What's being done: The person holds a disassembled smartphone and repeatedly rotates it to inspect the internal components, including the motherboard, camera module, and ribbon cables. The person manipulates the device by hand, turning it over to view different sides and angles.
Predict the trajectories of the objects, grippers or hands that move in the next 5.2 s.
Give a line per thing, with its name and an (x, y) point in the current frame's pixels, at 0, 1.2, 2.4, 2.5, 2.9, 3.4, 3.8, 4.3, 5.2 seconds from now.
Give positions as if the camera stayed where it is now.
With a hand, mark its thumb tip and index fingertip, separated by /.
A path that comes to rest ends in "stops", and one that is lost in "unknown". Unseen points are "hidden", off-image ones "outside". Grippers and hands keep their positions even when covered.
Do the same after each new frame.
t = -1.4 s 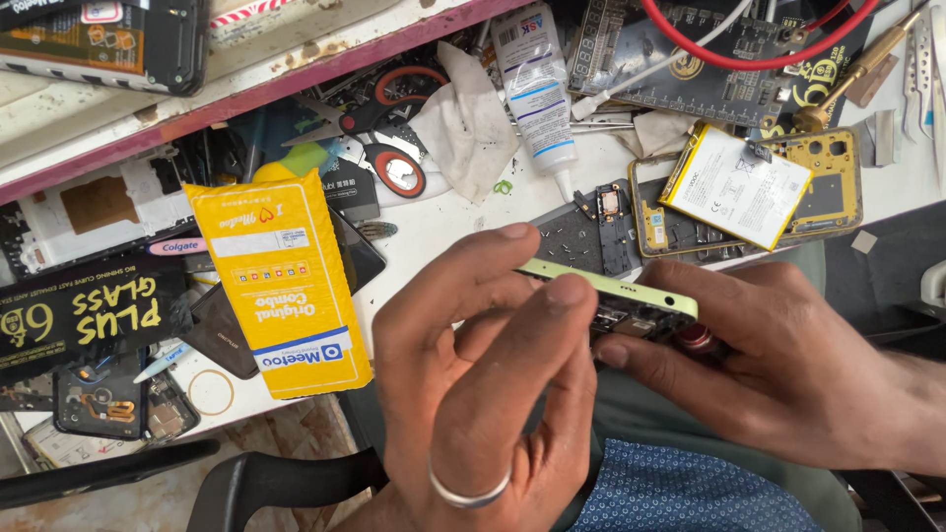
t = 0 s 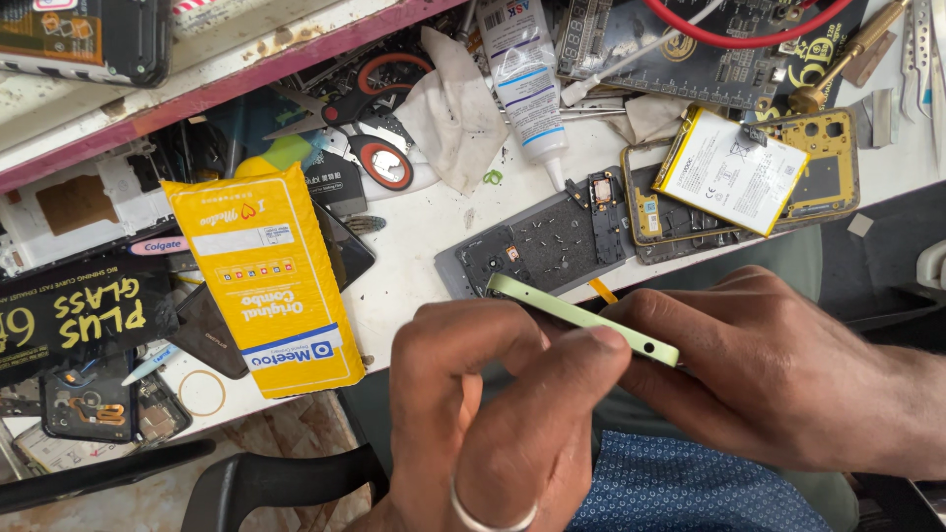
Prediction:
light green disassembled smartphone: (582, 322) (579, 317) (571, 320) (572, 322) (574, 316) (585, 280) (590, 283) (587, 288) (592, 324)
red-capped screwdriver: hidden hidden hidden hidden hidden (690, 312) (689, 307) (698, 295) (702, 302)
left hand: (585, 316)/(603, 333) (560, 333)/(537, 321) (555, 331)/(526, 340) (559, 336)/(534, 349) (564, 342)/(549, 346) (563, 291)/(557, 252) (569, 308)/(576, 251) (584, 309)/(580, 292) (654, 413)/(640, 404)
right hand: (630, 383)/(619, 330) (617, 383)/(610, 329) (618, 387)/(602, 327) (610, 394)/(592, 334) (608, 382)/(604, 323) (625, 336)/(611, 307) (622, 339)/(625, 317) (627, 329)/(624, 316) (644, 362)/(603, 324)

